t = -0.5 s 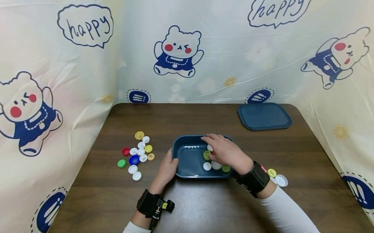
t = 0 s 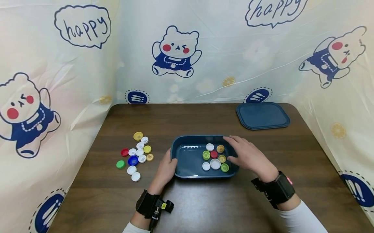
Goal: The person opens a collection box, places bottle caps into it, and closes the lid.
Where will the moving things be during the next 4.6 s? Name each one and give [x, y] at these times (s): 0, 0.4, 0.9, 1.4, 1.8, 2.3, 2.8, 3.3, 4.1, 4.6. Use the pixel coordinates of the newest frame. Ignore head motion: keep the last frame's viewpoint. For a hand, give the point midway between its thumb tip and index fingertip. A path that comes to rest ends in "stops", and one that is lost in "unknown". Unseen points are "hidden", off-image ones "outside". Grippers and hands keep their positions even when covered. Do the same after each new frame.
yellow bottle cap: [270, 171] [270, 171] [270, 171] [268, 170] [264, 162] [242, 151] [226, 150] stops
right hand: [221, 148] [246, 155] [257, 168] [259, 170] [254, 164] [234, 153] [218, 153] [213, 146] [233, 151] [253, 165]

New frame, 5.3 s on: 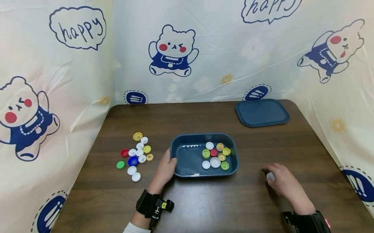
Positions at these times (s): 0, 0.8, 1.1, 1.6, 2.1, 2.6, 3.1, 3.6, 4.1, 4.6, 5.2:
small white bottle cap: [271, 177] [249, 155] [234, 151] [223, 152] [222, 157] stops
large white bottle cap: [281, 178] [281, 178] [281, 178] [281, 178] [281, 178] [280, 178] [280, 177] [279, 177] [278, 176] [262, 163] [230, 151]
right hand: [259, 175] [239, 157] [225, 153] [214, 155] [214, 151] [234, 153] [254, 166] [266, 175] [269, 178] [252, 165] [222, 154]

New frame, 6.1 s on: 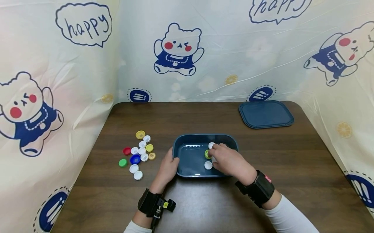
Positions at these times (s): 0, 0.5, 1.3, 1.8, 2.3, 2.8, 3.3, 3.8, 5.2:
large golden yellow bottle cap: [140, 135] [140, 135] [140, 135] [140, 135] [140, 135] [140, 135] [139, 133] [146, 127] [199, 151]
left hand: [170, 151] [170, 151] [170, 151] [160, 139] [134, 134] [137, 135] [135, 135] [143, 129] [197, 150]
right hand: [206, 162] [205, 153] [229, 146] stops

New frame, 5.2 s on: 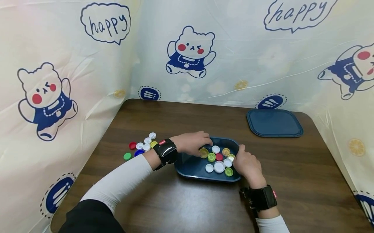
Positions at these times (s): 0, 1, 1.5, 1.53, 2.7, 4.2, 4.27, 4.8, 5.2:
small white bottle cap: [153, 135] [153, 135] [152, 136] [153, 136] [167, 130] [200, 161] stops
left hand: [202, 151] [157, 126] [151, 134] [151, 134] [165, 132] [199, 160] [198, 159] [172, 138] [150, 136]

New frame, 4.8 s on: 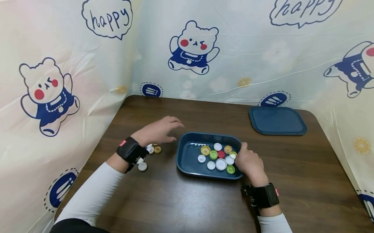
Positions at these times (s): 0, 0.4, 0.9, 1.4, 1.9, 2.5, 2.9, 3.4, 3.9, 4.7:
small white bottle cap: [150, 137] [150, 137] [150, 137] [149, 137] [159, 132] [197, 143] stops
left hand: [174, 135] [152, 133] [148, 136] [146, 138] [157, 135] [192, 148] [195, 146] [173, 134] [155, 135] [153, 143]

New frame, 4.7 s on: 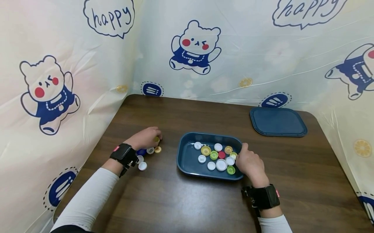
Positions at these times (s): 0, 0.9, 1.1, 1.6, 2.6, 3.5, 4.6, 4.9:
yellow bottle cap: [157, 139] [190, 146] [194, 149] [194, 153] stops
small orange bottle cap: [158, 150] hidden hidden hidden [159, 149] hidden [195, 159] [195, 160]
left hand: [154, 143] [187, 148] [192, 151] [193, 145] [158, 146] [161, 146] [194, 160] [189, 151]

